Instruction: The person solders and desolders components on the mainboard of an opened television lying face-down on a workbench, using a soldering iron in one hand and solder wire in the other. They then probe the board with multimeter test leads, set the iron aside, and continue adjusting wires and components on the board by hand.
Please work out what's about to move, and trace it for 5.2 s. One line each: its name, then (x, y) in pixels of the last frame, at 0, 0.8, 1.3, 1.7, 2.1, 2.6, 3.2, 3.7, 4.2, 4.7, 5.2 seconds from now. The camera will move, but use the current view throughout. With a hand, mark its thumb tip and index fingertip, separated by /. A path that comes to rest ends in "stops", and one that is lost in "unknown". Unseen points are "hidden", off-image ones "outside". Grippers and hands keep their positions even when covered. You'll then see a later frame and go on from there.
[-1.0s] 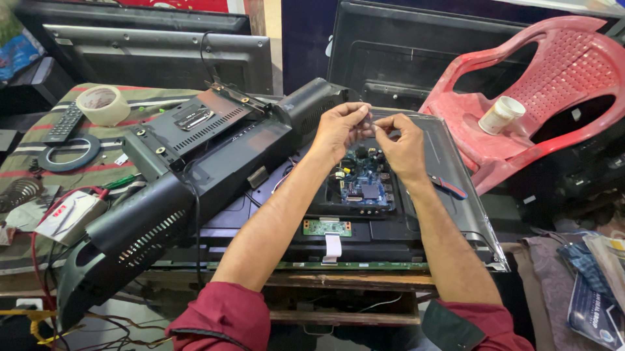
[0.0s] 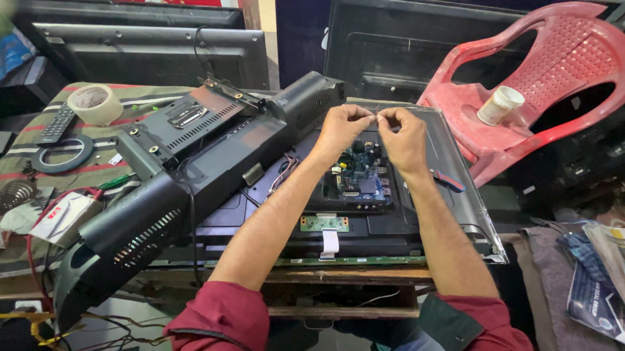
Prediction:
thin red and black wires: (376, 117) (374, 118) (367, 118) (372, 114) (372, 112) (373, 111) (373, 109) (374, 110) (374, 113) (376, 109) (369, 105)
left hand: (373, 119)/(373, 118) (370, 118)/(371, 120) (362, 116)/(365, 122) (366, 114)/(367, 117) (365, 111)/(368, 111) (368, 112)/(370, 112) (368, 110)/(369, 114) (368, 111)/(371, 111) (371, 114)/(372, 116) (368, 111)/(370, 112) (364, 106)/(365, 109)
right hand: (381, 116)/(380, 115) (378, 120)/(373, 121) (385, 119)/(384, 118) (379, 121)/(373, 119) (378, 121)/(372, 116) (387, 111)/(385, 115) (384, 111)/(385, 114) (381, 115)/(382, 114) (376, 120)/(380, 120) (383, 112)/(384, 114) (391, 106)/(385, 111)

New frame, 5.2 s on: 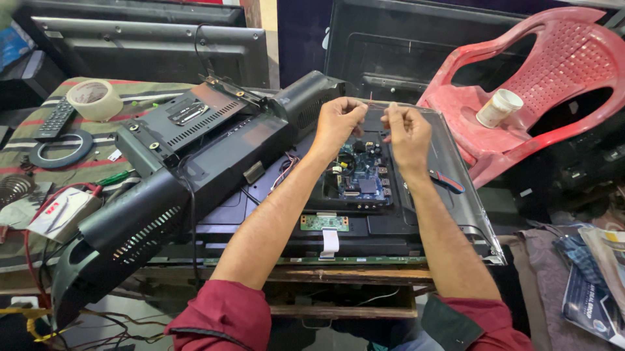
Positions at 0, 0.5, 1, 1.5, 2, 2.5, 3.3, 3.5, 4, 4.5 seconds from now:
left hand: (365, 106)/(366, 109) (371, 110)/(373, 114) (373, 116)/(374, 120) (374, 115)/(374, 112) stops
right hand: (392, 107)/(386, 112) (378, 117)/(377, 114) (386, 112)/(386, 110) (386, 113)/(387, 114) (389, 109)/(390, 108) (387, 115)/(387, 105) (382, 117)/(384, 118) stops

